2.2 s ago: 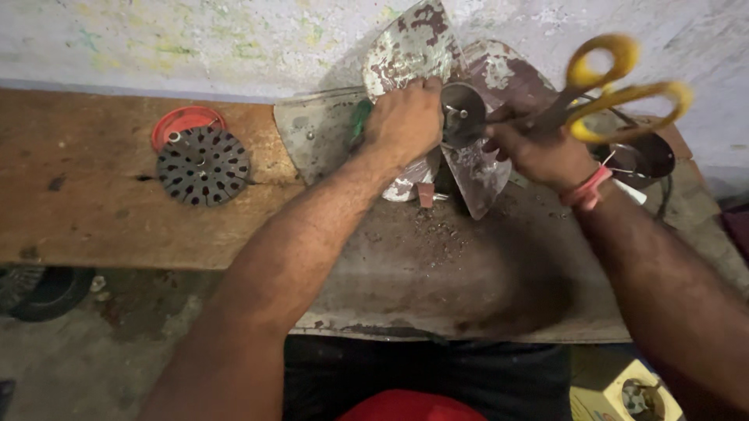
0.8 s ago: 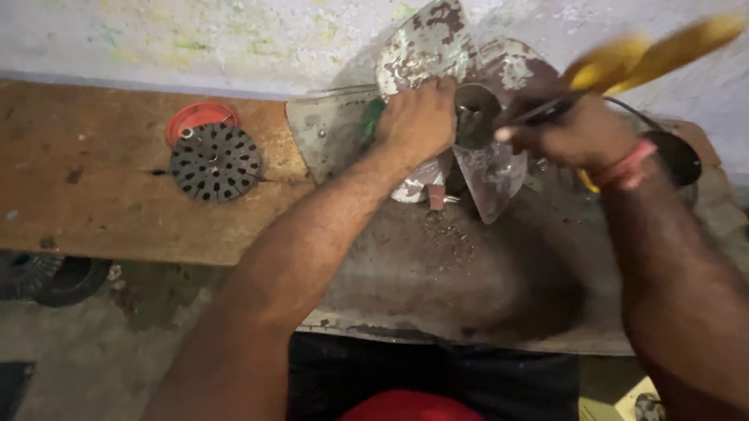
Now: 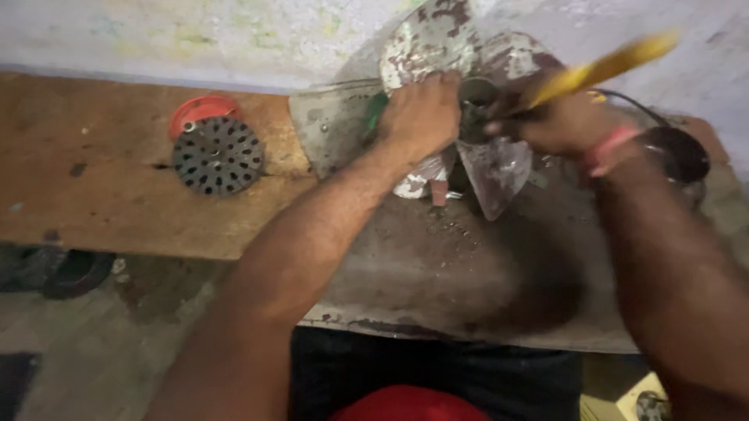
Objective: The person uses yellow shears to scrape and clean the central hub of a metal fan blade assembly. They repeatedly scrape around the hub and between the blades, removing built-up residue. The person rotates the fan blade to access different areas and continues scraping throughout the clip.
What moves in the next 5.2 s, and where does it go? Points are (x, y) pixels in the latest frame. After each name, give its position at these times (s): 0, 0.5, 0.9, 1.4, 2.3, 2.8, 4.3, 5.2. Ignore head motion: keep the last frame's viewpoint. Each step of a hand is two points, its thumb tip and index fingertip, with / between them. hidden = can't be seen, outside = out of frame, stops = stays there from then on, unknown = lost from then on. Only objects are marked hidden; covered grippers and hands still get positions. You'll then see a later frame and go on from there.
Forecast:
large yellow-handled shears: (550, 98) (538, 134) (572, 118) (559, 141) (543, 158) (524, 162) (553, 145) (554, 136)
right hand: (491, 133)/(491, 118) (489, 136)/(496, 121) (495, 133)/(504, 131) (493, 129)/(497, 123) (490, 126)/(495, 123) (484, 136)/(490, 128) (487, 126)/(492, 117) (483, 135)/(489, 130)

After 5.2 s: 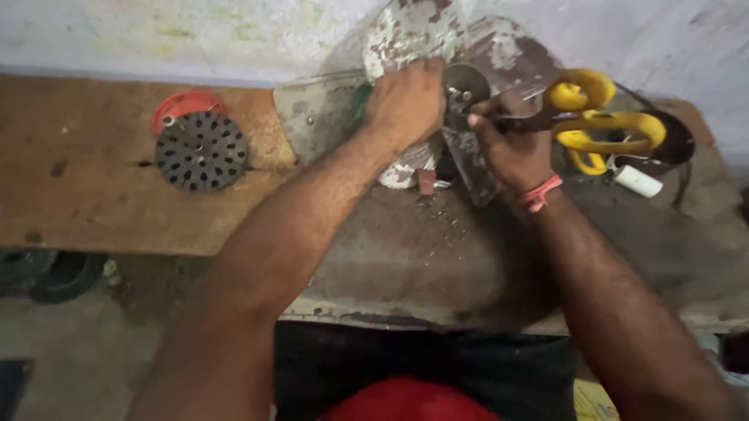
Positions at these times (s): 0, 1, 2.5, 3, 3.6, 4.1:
large yellow-handled shears: (545, 118) (520, 140) (535, 119) (540, 123) (508, 159) (571, 86)
right hand: (473, 119)/(479, 114) (474, 116)/(481, 109) (470, 111)/(477, 105) (471, 120)/(480, 111) (468, 129)/(480, 122) (489, 107)/(493, 107)

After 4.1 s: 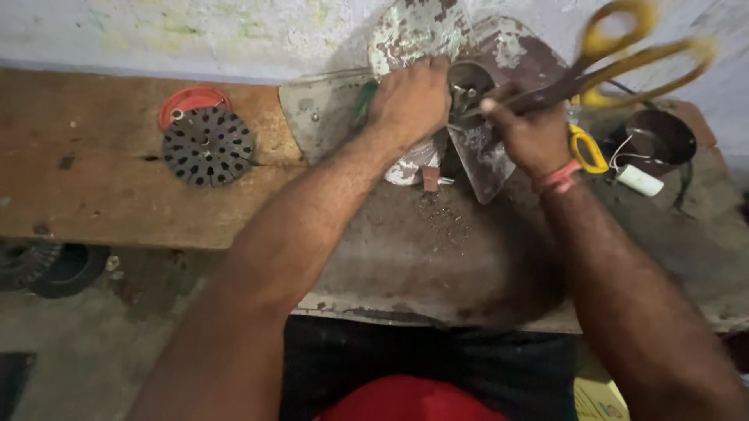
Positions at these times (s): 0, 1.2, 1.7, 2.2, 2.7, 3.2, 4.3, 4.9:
large yellow-handled shears: (566, 87) (632, 179) (637, 180) (637, 179) (623, 175) (653, 201) (528, 144) (556, 124)
metal fan blade assembly with peeling paint: (468, 92) (476, 10) (455, 49) (442, 101) (466, 114) (468, 107) (478, 110) (479, 110)
left hand: (437, 85)/(439, 68) (433, 24)/(418, 7) (433, 56)/(429, 74) (435, 110)/(427, 130) (455, 88)/(435, 84) (443, 94)/(433, 91) (452, 103)/(446, 92) (454, 101)/(449, 91)
right hand: (487, 108)/(491, 108) (579, 146)/(564, 148) (594, 144)/(572, 146) (589, 146)/(565, 149) (565, 151)/(551, 153) (617, 159)/(604, 149) (492, 131)/(497, 124) (498, 131)/(504, 128)

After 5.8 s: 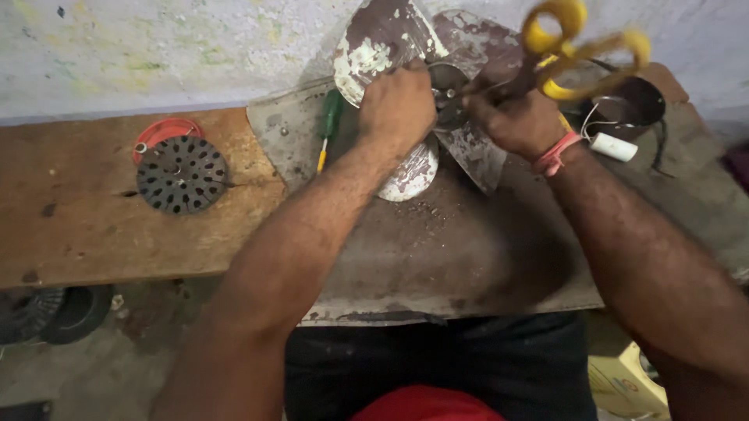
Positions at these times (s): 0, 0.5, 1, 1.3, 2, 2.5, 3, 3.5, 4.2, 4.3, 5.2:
large yellow-handled shears: (527, 77) (527, 57) (521, 66) (522, 73) (529, 69) (529, 95) (539, 91) (530, 96) (540, 89) (531, 96) (513, 81)
right hand: (472, 104)/(475, 95) (471, 88)/(476, 80) (472, 100)/(476, 88) (469, 96)/(473, 84) (472, 95)/(478, 82) (469, 118)/(469, 111) (473, 111)/(477, 103) (476, 107)/(478, 96) (473, 112)/(476, 106) (472, 106)/(475, 94) (467, 104)/(466, 94)

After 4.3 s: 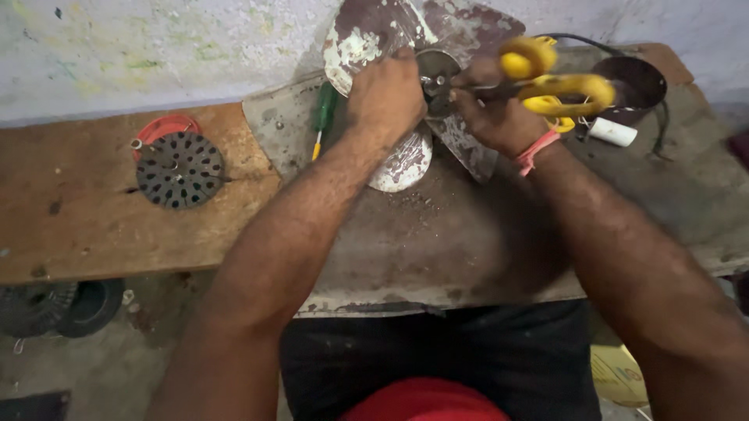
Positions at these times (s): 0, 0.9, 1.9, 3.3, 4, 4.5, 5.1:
large yellow-handled shears: (513, 89) (495, 75) (523, 85) (491, 53) (444, 78) (487, 20) (484, 32)
left hand: (406, 94)/(398, 71) (406, 89)/(398, 70) (407, 92)/(400, 72) (472, 75)/(470, 51) (471, 88)/(477, 67) (485, 71)/(484, 44) (471, 70)/(460, 55)
right hand: (454, 101)/(457, 89) (450, 99)/(450, 90) (455, 101)/(462, 84) (455, 86)/(445, 62) (471, 73)/(478, 38) (465, 69)/(479, 46) (476, 60)/(471, 63)

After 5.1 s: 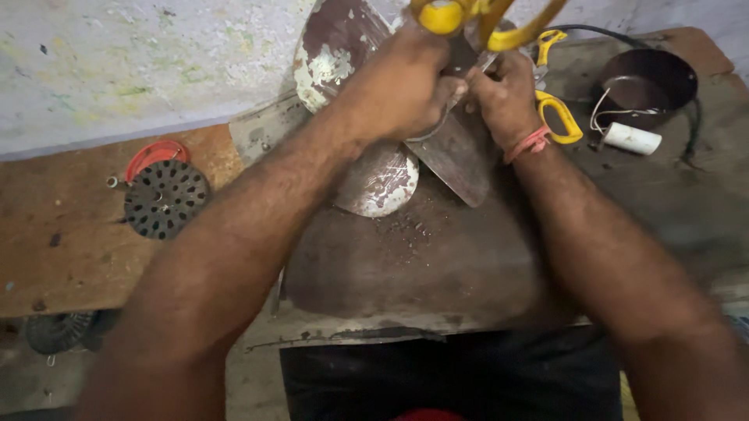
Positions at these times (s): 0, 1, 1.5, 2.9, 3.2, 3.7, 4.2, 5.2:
large yellow-handled shears: (466, 42) (485, 88) (491, 95) (349, 116) (364, 132) (337, 135) (316, 141) (307, 125)
left hand: (454, 86)/(442, 69) (456, 118)/(460, 91) (450, 119)/(458, 100) (401, 112)/(393, 97) (406, 110)/(398, 109) (398, 117)/(386, 123) (398, 128)/(386, 130) (401, 125)/(398, 131)
right hand: (467, 68)/(463, 71) (469, 85)/(470, 53) (462, 79)/(460, 73) (453, 73)/(459, 55) stops

